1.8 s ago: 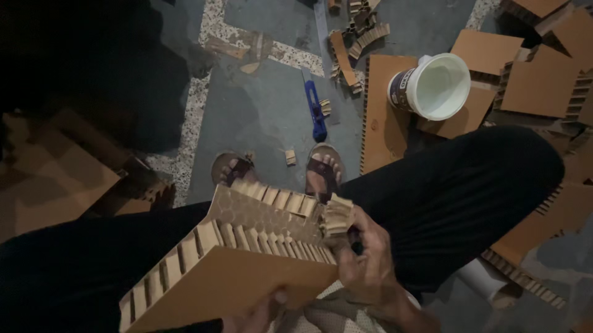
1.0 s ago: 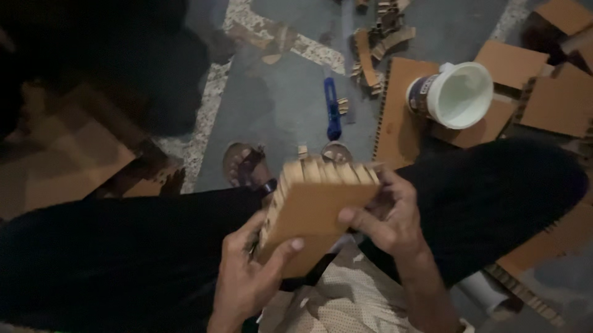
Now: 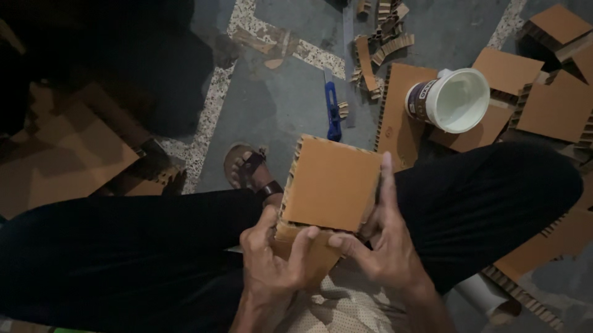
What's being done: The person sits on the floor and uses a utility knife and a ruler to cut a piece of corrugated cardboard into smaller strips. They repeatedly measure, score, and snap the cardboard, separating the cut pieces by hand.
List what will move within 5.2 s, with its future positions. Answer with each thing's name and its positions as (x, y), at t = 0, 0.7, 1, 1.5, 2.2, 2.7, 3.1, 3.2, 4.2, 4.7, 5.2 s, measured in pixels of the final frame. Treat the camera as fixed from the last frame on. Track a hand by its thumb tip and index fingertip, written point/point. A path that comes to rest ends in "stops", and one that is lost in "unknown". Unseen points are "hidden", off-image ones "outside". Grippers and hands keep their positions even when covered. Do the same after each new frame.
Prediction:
notched honeycomb cardboard piece: (326, 203) (308, 191) (283, 204) (297, 196) (383, 212) outside outside (589, 193) hidden hidden hidden
stack of L-shaped cardboard pieces: (65, 157) (65, 157) (65, 157) (65, 157) (65, 157) (65, 157) (65, 157) (65, 157) (71, 168) (174, 126) (279, 60)
torn honeycomb core strip: hidden (307, 222) (314, 222) (404, 171) hidden hidden hidden hidden hidden hidden hidden
left hand: (310, 225)/(301, 218) (314, 241)/(306, 228) (322, 248)/(313, 239) (307, 249)/(305, 215) (319, 255)/(345, 231) (287, 236)/(263, 192) (163, 227)/(124, 187) (142, 224)/(101, 189) (59, 221)/(56, 214) (118, 139)/(129, 133) (232, 54)/(230, 46)
right hand: (335, 233)/(388, 161) (317, 232)/(321, 206) (312, 240)/(309, 210) (429, 161)/(407, 155) (359, 188)/(356, 152) (545, 214)/(578, 214) (549, 262)/(567, 267) (554, 263)/(572, 269) (147, 191)/(154, 149) (202, 174)/(216, 155) (277, 133)/(288, 123)

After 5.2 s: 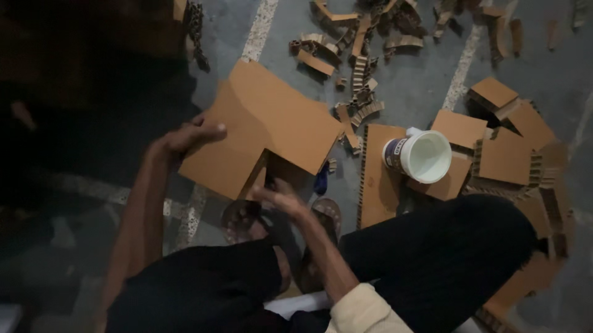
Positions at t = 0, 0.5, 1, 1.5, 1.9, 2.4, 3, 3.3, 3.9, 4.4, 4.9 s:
stack of L-shaped cardboard pieces: (259, 130) (253, 131) (245, 123) (247, 127) (249, 125) (247, 129) (245, 131) (245, 131) (252, 134) stops
left hand: (219, 129)/(215, 121) (181, 202)/(195, 203) (158, 178)/(187, 167) (258, 215)/(253, 195) (247, 204)/(249, 198) (254, 208)/(222, 169) (255, 211)/(242, 176) (259, 214)/(239, 174) (255, 209)/(239, 177) (251, 199)/(252, 182) (161, 168)/(169, 169)
right hand: (262, 191)/(271, 179) (333, 79)/(320, 84) (306, 141)/(299, 150) (294, 185)/(292, 165) (294, 178)/(292, 169) (291, 205)/(306, 160) (300, 195)/(305, 156) (299, 185)/(300, 159) (303, 189)/(305, 167) (301, 182)/(300, 175) (318, 135)/(322, 118)

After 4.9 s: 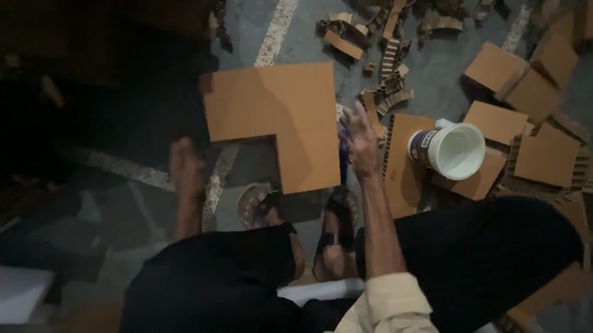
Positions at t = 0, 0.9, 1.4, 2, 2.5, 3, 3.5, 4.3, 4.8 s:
stack of L-shaped cardboard pieces: (281, 118) (275, 123) (283, 131) (280, 132) (294, 133) stops
left hand: (189, 144)/(196, 145) (216, 120)/(214, 119) (226, 139)/(231, 136) (229, 138)/(234, 140) (241, 149)/(232, 77) (269, 150)/(261, 92) (268, 152)/(260, 88) stops
right hand: (352, 123)/(358, 104) (318, 119)/(320, 107) (327, 130)/(316, 132) (321, 130)/(312, 132) (326, 130)/(326, 110) (366, 147)/(373, 142) (362, 152)/(370, 145) (355, 151)/(366, 152) (354, 153)/(364, 154)

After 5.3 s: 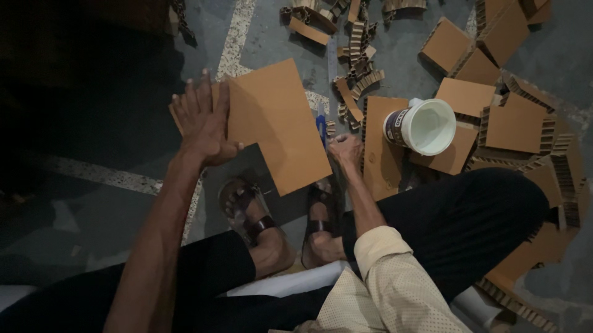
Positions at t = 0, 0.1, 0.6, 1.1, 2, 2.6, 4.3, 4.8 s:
steel ruler: (334, 100) (334, 100) (334, 100) (334, 115) (329, 119) (206, 113) (228, 154) (227, 152)
narrow orange-faced cardboard offcut: (348, 99) (348, 99) (348, 67) (349, 67) (349, 67) hidden hidden hidden
curved honeycomb cardboard offcut: (368, 80) (368, 80) (380, 73) (360, 77) stops
right hand: (331, 140)/(338, 139) (335, 134)/(341, 124) (329, 95)/(339, 84) (326, 95)/(347, 78) (329, 93)/(337, 85) (327, 122)/(337, 101) (280, 192)/(281, 205) (281, 192)/(280, 204)

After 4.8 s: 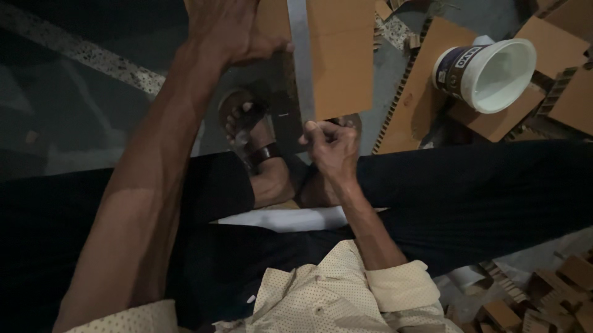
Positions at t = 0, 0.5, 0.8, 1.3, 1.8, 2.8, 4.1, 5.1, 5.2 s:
stack of L-shaped cardboard pieces: hidden (301, 23) (297, 20) (295, 19) (296, 19) (298, 19) (302, 13) (294, 7) (293, 8)
blue utility knife: (381, 43) (381, 43) (381, 43) (381, 43) (381, 43) (381, 43) (381, 43) outside outside
steel ruler: (300, 44) (300, 33) (298, 30) stops
right hand: (311, 121)/(305, 135) (311, 121)/(305, 134) (310, 121)/(304, 136) (310, 121)/(304, 136) (311, 120)/(305, 132) (309, 120)/(304, 134) (377, 69)/(382, 70) outside outside

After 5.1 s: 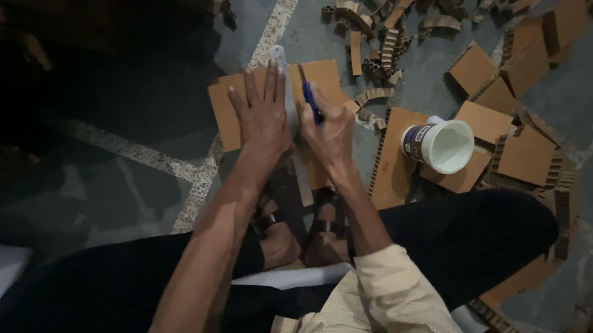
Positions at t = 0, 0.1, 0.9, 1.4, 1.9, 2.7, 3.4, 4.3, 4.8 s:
blue utility knife: (311, 100) (307, 96) (297, 87) (305, 135) (322, 209) (328, 204) (358, 199) (303, 99) (300, 88)
steel ruler: (293, 126) (292, 126) (289, 125) (288, 123) (292, 126) (295, 138) (329, 117) (296, 88) (296, 88)
left hand: (284, 138)/(278, 69) (281, 130)/(278, 67) (279, 140)/(280, 69) (287, 144)/(276, 72) (289, 150)/(278, 70) (291, 150)/(279, 72) (281, 143)/(277, 75) (274, 141)/(270, 71) (272, 143)/(271, 70)
right hand: (313, 105)/(315, 84) (308, 101)/(309, 78) (301, 94)/(299, 75) (308, 139)/(304, 120) (323, 221)/(321, 192) (310, 205)/(324, 204) (338, 191)/(346, 195) (306, 103)/(304, 79) (306, 92)/(303, 79)

